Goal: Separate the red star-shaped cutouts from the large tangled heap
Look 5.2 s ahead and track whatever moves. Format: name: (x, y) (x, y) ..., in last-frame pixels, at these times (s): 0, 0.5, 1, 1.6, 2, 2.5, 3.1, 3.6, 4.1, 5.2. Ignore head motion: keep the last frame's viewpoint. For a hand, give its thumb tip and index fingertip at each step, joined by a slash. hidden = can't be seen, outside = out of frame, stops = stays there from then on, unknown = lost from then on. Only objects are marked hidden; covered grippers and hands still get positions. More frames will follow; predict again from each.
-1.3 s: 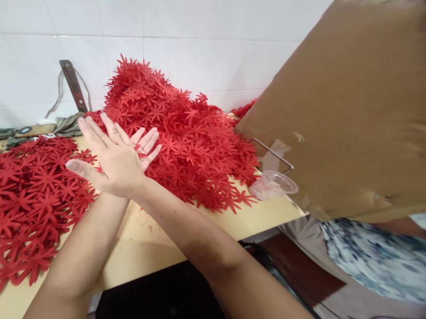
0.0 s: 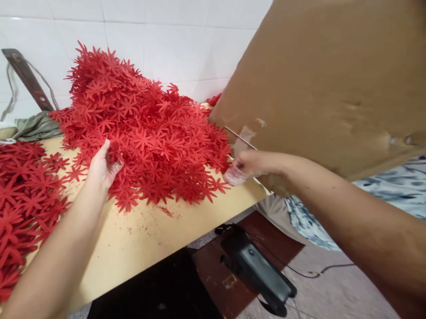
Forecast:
small stack of red star-shaped cutouts: (115, 153) (118, 159) (122, 151) (134, 151) (138, 149) (129, 150) (132, 149) (132, 152) (130, 149) (134, 151)
left hand: (109, 140)/(114, 145) (115, 141)/(117, 148) (119, 145)/(121, 147) (126, 146)/(127, 143) (131, 144)/(132, 144) (127, 149)/(127, 145) (124, 146)/(124, 142) (125, 150)/(125, 149) (128, 149)/(121, 142) (126, 145)/(126, 145)

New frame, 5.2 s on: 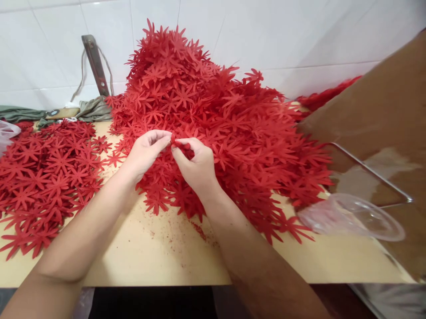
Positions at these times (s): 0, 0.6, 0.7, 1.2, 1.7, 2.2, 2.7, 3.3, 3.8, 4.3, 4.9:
small stack of red star-shaped cutouts: (178, 146) (182, 147) (188, 150) (187, 149) (185, 147) (178, 150) (177, 149) (179, 152) (182, 151) (173, 151) (179, 149)
left hand: (171, 138)/(171, 137) (169, 141)/(168, 143) (171, 141)/(169, 143) (171, 140)/(168, 143) (174, 144)/(175, 140) (156, 138)/(160, 131) (179, 138)/(169, 144) (160, 130)/(152, 137) (171, 132)/(166, 139) (158, 140)/(155, 137) (180, 135)/(174, 146)
right hand: (172, 147)/(173, 145) (169, 144)/(183, 147) (174, 142)/(185, 147) (177, 141)/(181, 145) (176, 142)/(180, 149) (168, 144)/(175, 152) (161, 147)/(175, 161) (163, 147)/(169, 151) (171, 142)/(178, 158) (165, 146)/(169, 150) (166, 144)/(175, 163)

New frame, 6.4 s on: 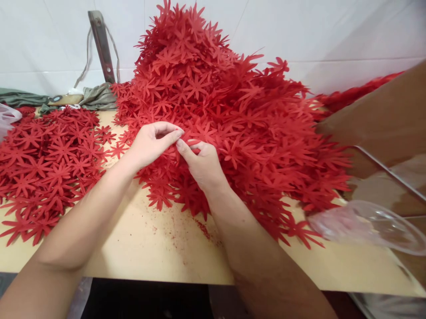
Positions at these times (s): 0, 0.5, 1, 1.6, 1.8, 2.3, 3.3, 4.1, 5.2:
small stack of red star-shaped cutouts: (186, 144) (175, 149) (190, 147) (186, 145) (182, 146) (176, 150) (184, 149) (186, 144) (181, 144)
left hand: (185, 131)/(181, 137) (144, 112)/(144, 116) (184, 140)/(180, 143) (177, 136)/(175, 137) (173, 137)/(172, 140) (147, 120)/(146, 123) (152, 121)/(151, 126) (175, 136)/(179, 135) (180, 132)/(174, 136)
right hand: (172, 140)/(180, 154) (163, 150)/(169, 152) (178, 136)/(188, 155) (168, 143)/(186, 158) (166, 145)/(179, 154) (163, 150)/(171, 155) (169, 144)/(177, 153) (171, 142)/(180, 148) (168, 151)/(175, 146)

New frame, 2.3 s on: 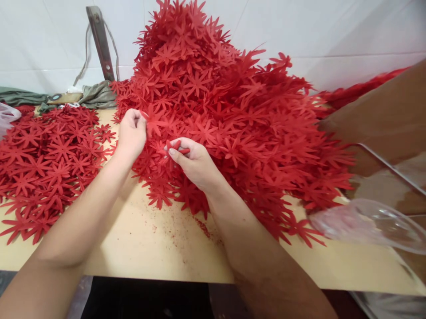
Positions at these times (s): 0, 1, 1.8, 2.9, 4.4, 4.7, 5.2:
small stack of red star-shaped cutouts: (176, 148) (184, 147) (186, 142) (182, 143) (189, 144) (185, 147) (186, 150)
left hand: (146, 118)/(146, 121) (152, 119)/(151, 124) (175, 134)/(179, 133) (180, 130)/(174, 134) (181, 137)/(182, 139) (170, 122)/(166, 126) (170, 125)/(169, 119)
right hand: (163, 148)/(171, 153) (169, 142)/(178, 151) (171, 140)/(180, 146) (168, 149)/(175, 145) (184, 125)/(186, 149) (173, 140)/(181, 150) (179, 134)/(187, 152)

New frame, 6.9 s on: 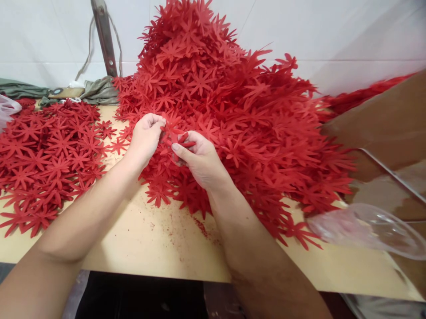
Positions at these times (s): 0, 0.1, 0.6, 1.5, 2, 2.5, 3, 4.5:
left hand: (162, 124)/(163, 123) (151, 118)/(153, 118) (155, 121)/(156, 120) (191, 128)/(180, 138) (154, 119)/(152, 112) (175, 123)/(167, 128) (182, 133)/(168, 135) (167, 126)/(166, 119)
right hand: (169, 143)/(180, 145) (166, 147)/(178, 147) (179, 133)/(174, 139) (173, 135)/(182, 152) (169, 139)/(181, 152) (172, 139)/(178, 151) (174, 136)/(181, 140) (176, 137)/(182, 140)

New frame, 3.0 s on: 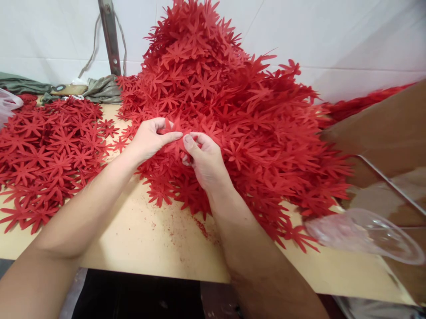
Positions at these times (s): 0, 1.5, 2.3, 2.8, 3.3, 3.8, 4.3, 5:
small stack of red star-shaped cutouts: (186, 143) (187, 146) (182, 147) (185, 148) (182, 146) (189, 145) (179, 149) (187, 146)
left hand: (186, 134)/(172, 135) (171, 126)/(170, 119) (167, 121)/(165, 126) (168, 121)/(167, 120) (164, 122)/(162, 127) (190, 132)/(183, 138) (159, 120)/(160, 115) (184, 138)/(182, 141)
right hand: (179, 136)/(185, 140) (180, 138)/(186, 140) (171, 141)/(178, 148) (175, 135)/(185, 153) (174, 138)/(178, 144) (183, 130)/(188, 152) (169, 149)/(174, 144) (174, 140)/(185, 153)

